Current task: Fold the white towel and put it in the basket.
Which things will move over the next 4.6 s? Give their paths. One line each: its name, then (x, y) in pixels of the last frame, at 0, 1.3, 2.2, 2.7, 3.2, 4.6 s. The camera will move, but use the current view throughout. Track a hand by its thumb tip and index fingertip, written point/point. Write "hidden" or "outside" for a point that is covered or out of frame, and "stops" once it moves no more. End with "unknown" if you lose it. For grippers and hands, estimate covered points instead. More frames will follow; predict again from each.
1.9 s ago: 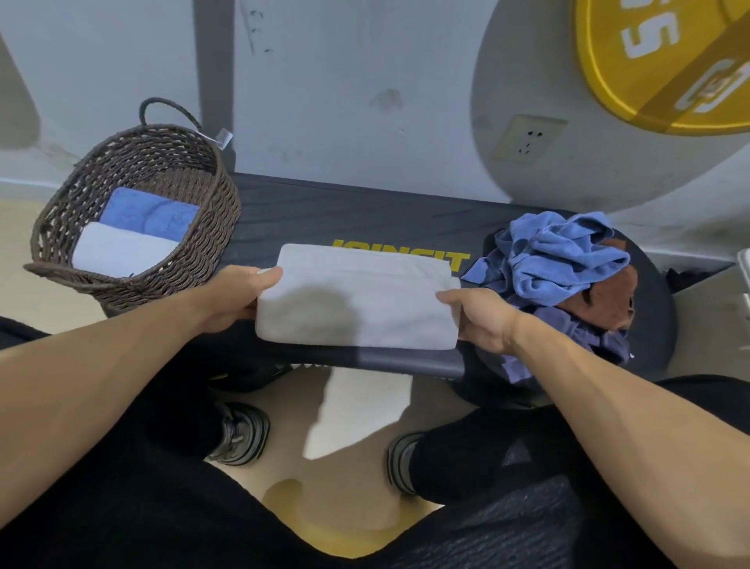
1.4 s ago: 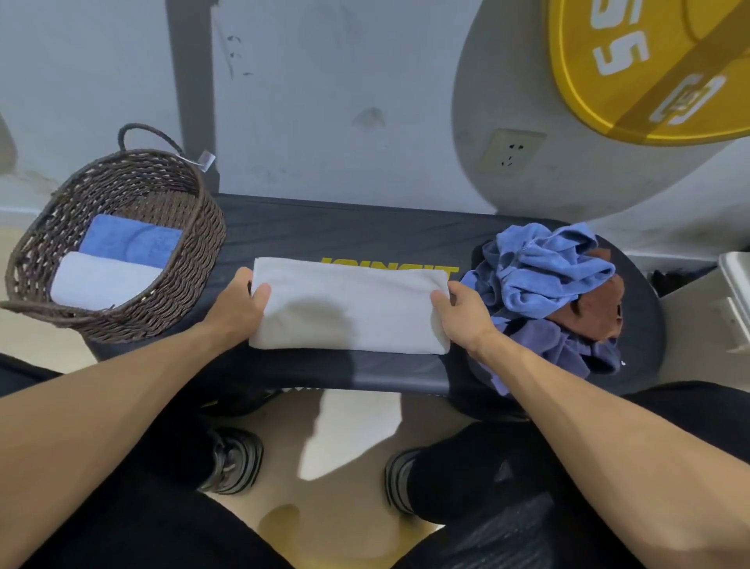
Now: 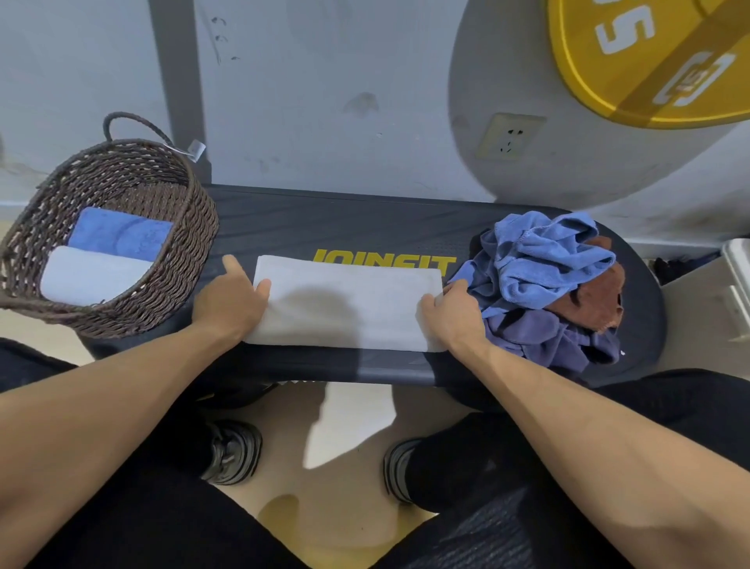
white towel: (347, 304) (340, 305) (341, 305) (326, 295) (298, 300) (297, 296)
left hand: (261, 280)/(233, 275) (392, 329)/(397, 297) (389, 329)/(394, 299) (364, 263)/(374, 280) (276, 292)/(269, 286) (288, 319)/(272, 322)
right hand: (435, 297)/(451, 294) (419, 313)/(441, 309) (407, 300)/(413, 302) (340, 291)/(337, 288) (313, 319)/(311, 293) (304, 324)/(309, 307)

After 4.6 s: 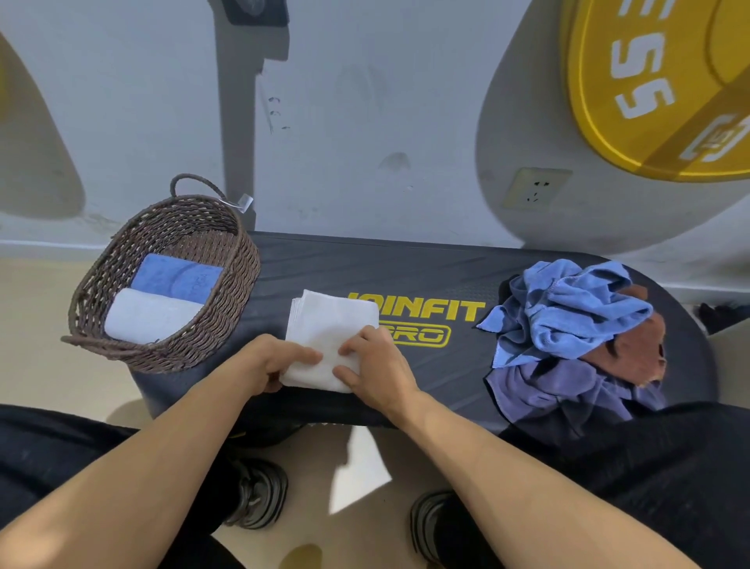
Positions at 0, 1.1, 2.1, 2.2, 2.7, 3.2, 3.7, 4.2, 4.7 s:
white towel: (329, 338) (406, 377) (410, 367) (406, 367) (403, 368) (411, 371) (410, 375) (407, 371) (404, 380)
left hand: (321, 361)/(305, 363) (377, 321)/(386, 326) (386, 355)/(351, 368) (387, 379)/(350, 386) (377, 374)/(356, 396) (403, 379)/(398, 338) (402, 384)/(398, 347) (398, 413)/(404, 384) (390, 365)/(384, 365)
right hand: (336, 366)/(341, 349) (422, 338)/(422, 340) (436, 332)/(457, 332) (439, 324)/(446, 317) (392, 377)/(394, 327) (412, 405)/(421, 327) (441, 401)/(430, 353) (425, 448)/(418, 375) (428, 398)/(432, 386)

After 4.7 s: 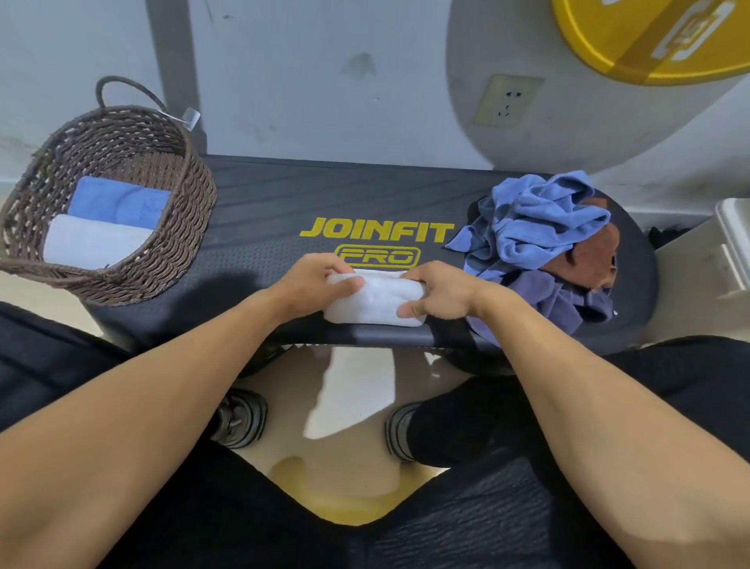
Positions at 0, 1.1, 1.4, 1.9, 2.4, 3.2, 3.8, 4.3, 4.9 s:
white towel: (375, 298) (374, 290) (372, 290) (374, 280) (359, 270) (221, 183) (144, 145) (151, 163) (156, 170)
left hand: (361, 284)/(354, 284) (344, 258)/(319, 267) (335, 262)/(320, 268) (359, 241)/(355, 267) (374, 243)/(370, 221) (192, 130)/(196, 144) (101, 122)/(85, 106) (83, 158)/(63, 134) (107, 209)/(104, 186)
right hand: (399, 313)/(403, 302) (402, 265)/(418, 286) (401, 266)/(426, 275) (405, 261)/(421, 277) (353, 288)/(378, 213) (211, 164)/(269, 197) (118, 136)/(142, 127) (142, 148)/(139, 147) (148, 162)/(169, 164)

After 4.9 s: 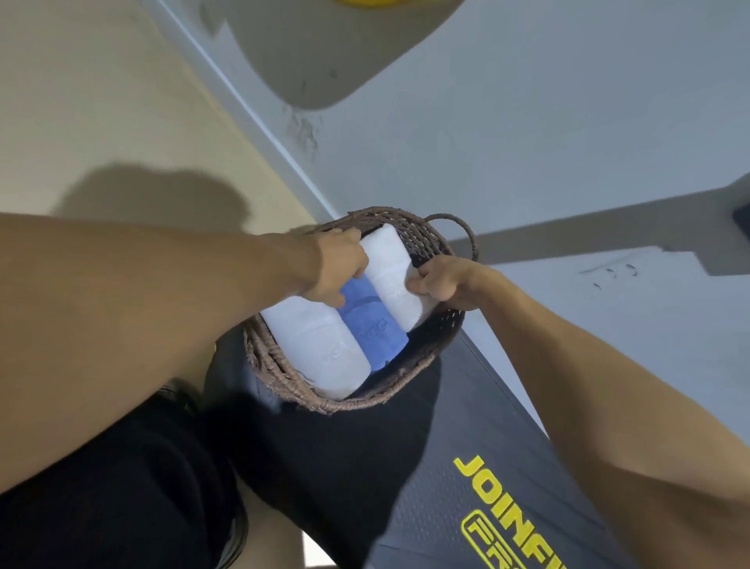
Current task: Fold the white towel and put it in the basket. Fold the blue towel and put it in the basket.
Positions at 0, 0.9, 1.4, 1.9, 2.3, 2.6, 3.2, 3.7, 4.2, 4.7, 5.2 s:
blue towel: outside outside outside outside outside (564, 567) (448, 500) (423, 487) (433, 494) (430, 497) (440, 473)
left hand: (346, 298)/(358, 270) (363, 292)/(389, 250) (568, 528)/(570, 515) outside outside outside (487, 508)/(499, 494) (438, 492)/(444, 504) (456, 477)/(444, 470) (503, 530)/(488, 524) (456, 497)/(453, 448)
right hand: (407, 287)/(414, 295) (413, 316)/(411, 275) (603, 554)/(603, 546) outside outside outside outside/(563, 554) (517, 547)/(526, 544) outside outside/(539, 564) (602, 566)/(600, 563)

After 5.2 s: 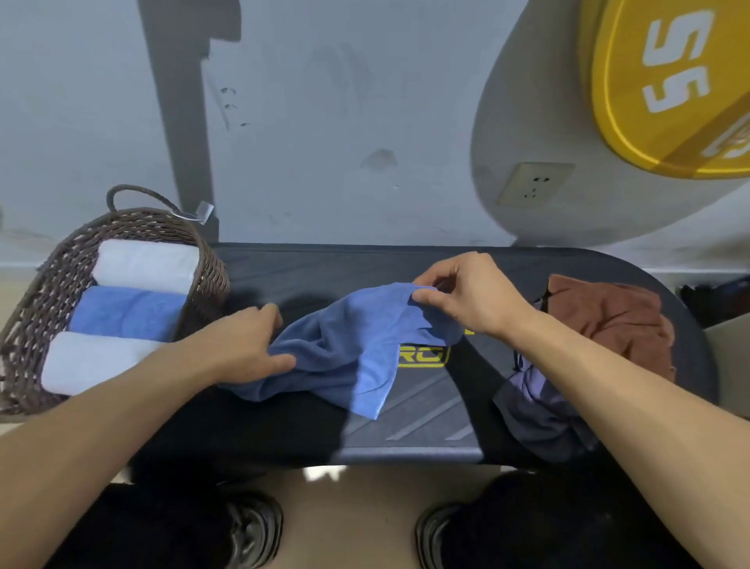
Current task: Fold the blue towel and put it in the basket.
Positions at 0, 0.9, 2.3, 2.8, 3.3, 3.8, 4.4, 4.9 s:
blue towel: (349, 343) (335, 342) (360, 378) (365, 357) (361, 347) (366, 339) (368, 352) (367, 366)
left hand: (294, 357)/(277, 329) (368, 301)/(347, 311) (326, 340)/(323, 360) (299, 309)/(300, 296) (303, 258)/(291, 258) (290, 268)/(283, 268) (337, 368)/(337, 325) (333, 360)/(329, 330)
right hand: (415, 294)/(415, 293) (389, 328)/(409, 328) (405, 356)/(422, 361) (459, 303)/(447, 295) (440, 277)/(444, 287) (451, 270)/(453, 275) (416, 353)/(436, 345) (513, 390)/(519, 379)

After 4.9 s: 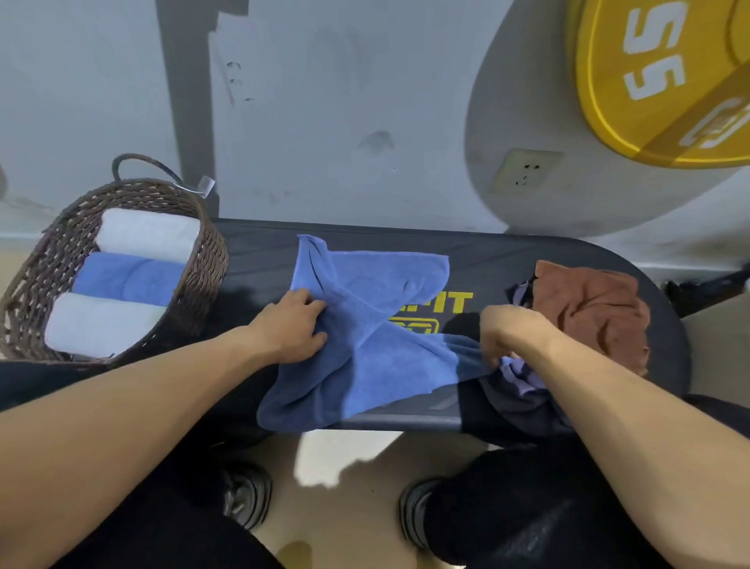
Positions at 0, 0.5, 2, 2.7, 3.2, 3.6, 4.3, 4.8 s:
blue towel: (357, 334) (359, 334) (345, 341) (365, 337) (359, 338) (363, 331) (372, 337) (374, 349)
left hand: (325, 331)/(322, 305) (325, 333)/(322, 306) (260, 376)/(250, 371) (334, 323)/(335, 300) (315, 275)/(302, 247) (316, 267)/(307, 240) (366, 303)/(377, 273) (409, 324)/(417, 296)
right hand: (495, 364)/(501, 354) (431, 374)/(430, 366) (291, 230)/(295, 229) (427, 280)/(440, 256) (429, 250)/(436, 256) (440, 242)/(445, 251) (447, 365)/(468, 368) (444, 381)/(460, 380)

